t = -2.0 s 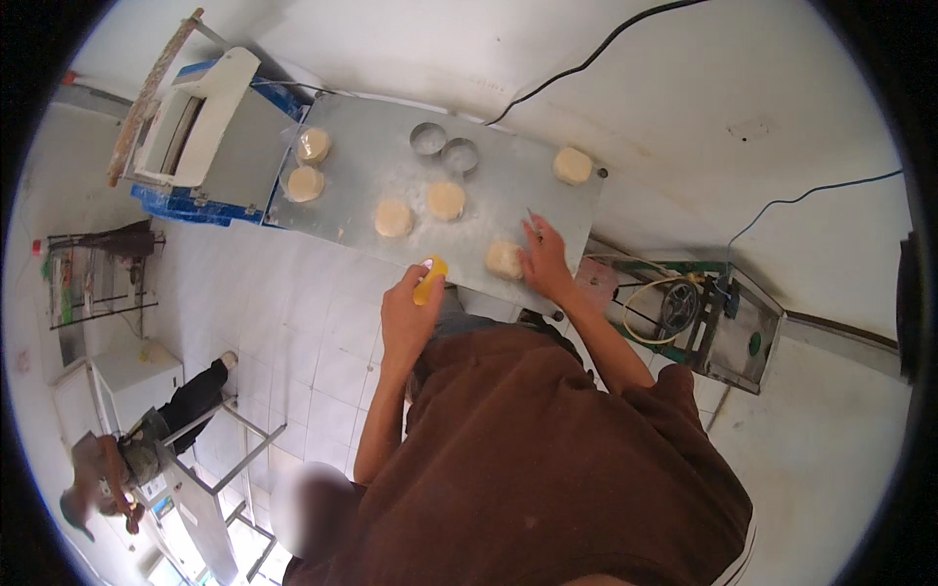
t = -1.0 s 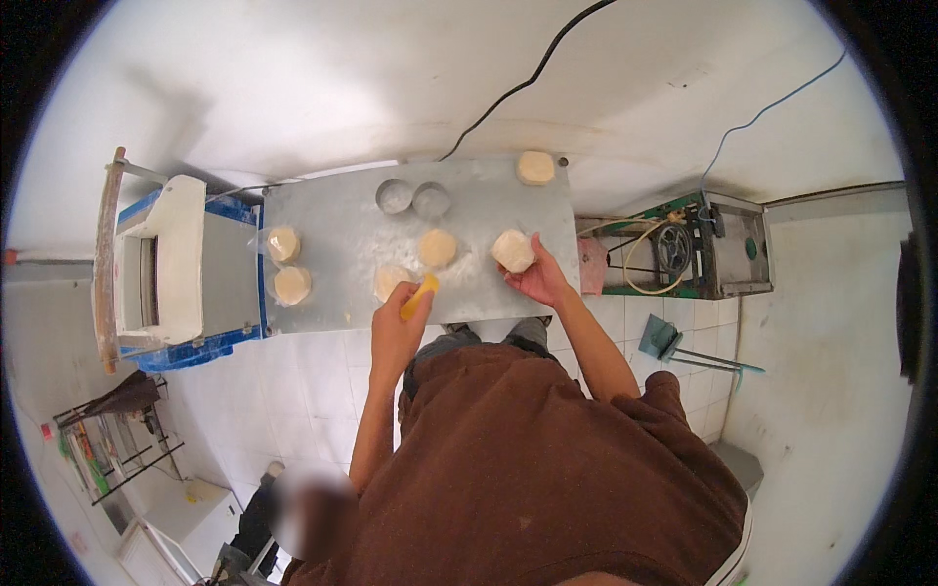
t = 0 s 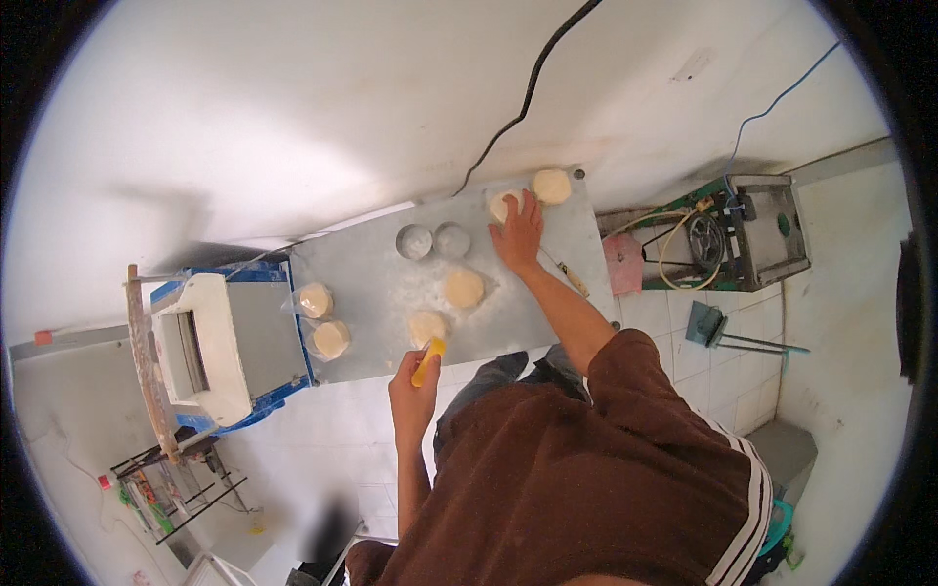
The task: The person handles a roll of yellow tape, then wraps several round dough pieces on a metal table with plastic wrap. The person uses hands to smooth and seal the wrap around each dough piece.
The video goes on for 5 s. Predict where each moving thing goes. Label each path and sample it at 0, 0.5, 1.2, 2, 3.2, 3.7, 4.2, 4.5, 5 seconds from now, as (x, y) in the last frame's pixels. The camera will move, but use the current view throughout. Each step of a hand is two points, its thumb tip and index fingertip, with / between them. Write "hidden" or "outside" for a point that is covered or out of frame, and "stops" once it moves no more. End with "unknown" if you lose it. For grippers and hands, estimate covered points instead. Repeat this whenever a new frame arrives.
yellow tape roll: (428, 360) (440, 353) (454, 321) (480, 338) (492, 339) (495, 339) (493, 326) (508, 311) (512, 249)
left hand: (434, 359)/(430, 358) (447, 355)/(442, 351) (463, 337)/(453, 325) (489, 338)/(478, 329) (504, 335)/(490, 326) (504, 335)/(493, 329) (503, 327)/(489, 308) (519, 327)/(505, 314) (463, 316)/(458, 285)
right hand: (495, 227)/(509, 197) (500, 213)/(493, 184) (483, 298)/(481, 272) (500, 311)/(494, 288) (511, 315)/(509, 292) (514, 314)/(514, 293) (517, 323)/(511, 324) (519, 313)/(508, 312) (509, 268)/(509, 257)

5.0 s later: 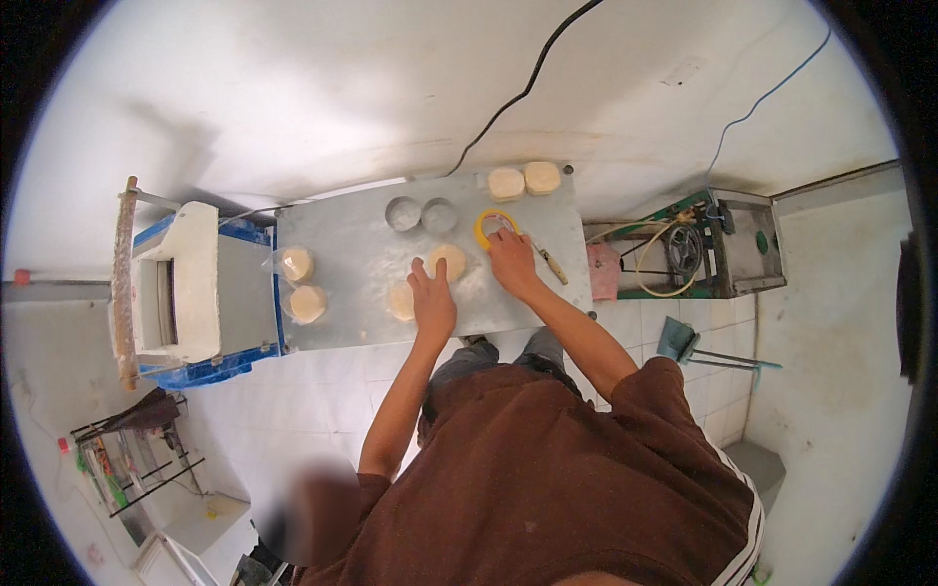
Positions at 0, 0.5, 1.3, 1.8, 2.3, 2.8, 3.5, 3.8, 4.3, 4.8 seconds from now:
plastic-wrapped round dough stack: (448, 262) (449, 263) (476, 287) (498, 297) stops
left hand: (442, 292)/(441, 260) (447, 291)/(447, 286) (463, 314)/(455, 304) (482, 320)/(490, 302) (484, 316)/(487, 300) (470, 314)/(470, 300) (477, 326)/(484, 293) (478, 315)/(475, 307) (476, 298)/(468, 296) (481, 302)/(473, 296)
right hand: (491, 251)/(492, 241) (496, 247)/(492, 236) (504, 301)/(508, 295) (521, 320)/(513, 302) (517, 309)/(518, 299) (520, 299)/(528, 293) (516, 303)/(521, 294) (510, 300)/(516, 296) (510, 290)/(520, 287) (507, 288)/(516, 283)

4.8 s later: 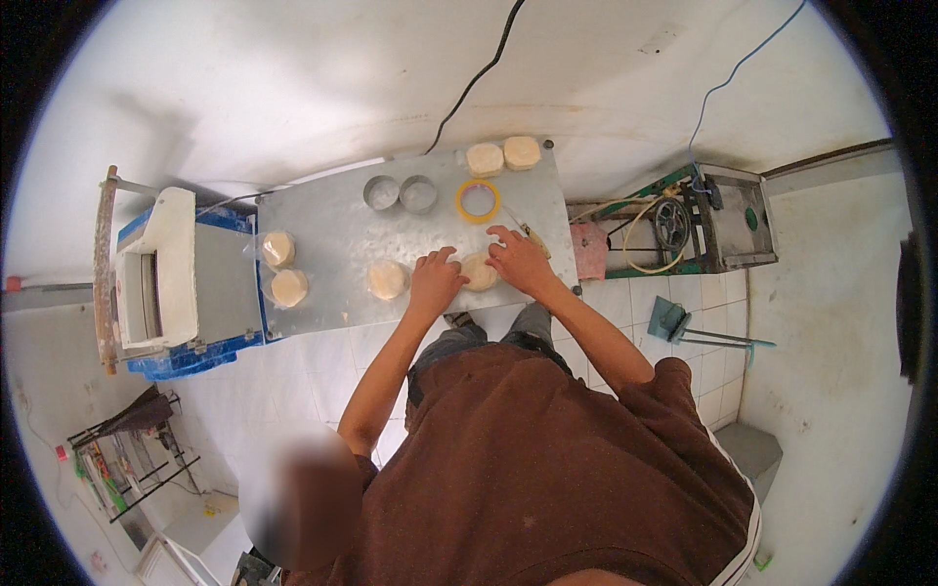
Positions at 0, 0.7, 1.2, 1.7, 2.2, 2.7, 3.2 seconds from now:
left hand: (463, 279)/(455, 274) (463, 265)/(449, 264) (458, 261)/(454, 243) (464, 288)/(453, 276) (461, 278)/(450, 278) (457, 258)/(451, 258) (450, 278)/(447, 270)
right hand: (489, 265)/(498, 259) (489, 267)/(494, 257) (487, 264)/(491, 253) (485, 262)/(492, 253) (488, 273)/(496, 264) (494, 269)/(499, 260) (471, 270)/(474, 253)

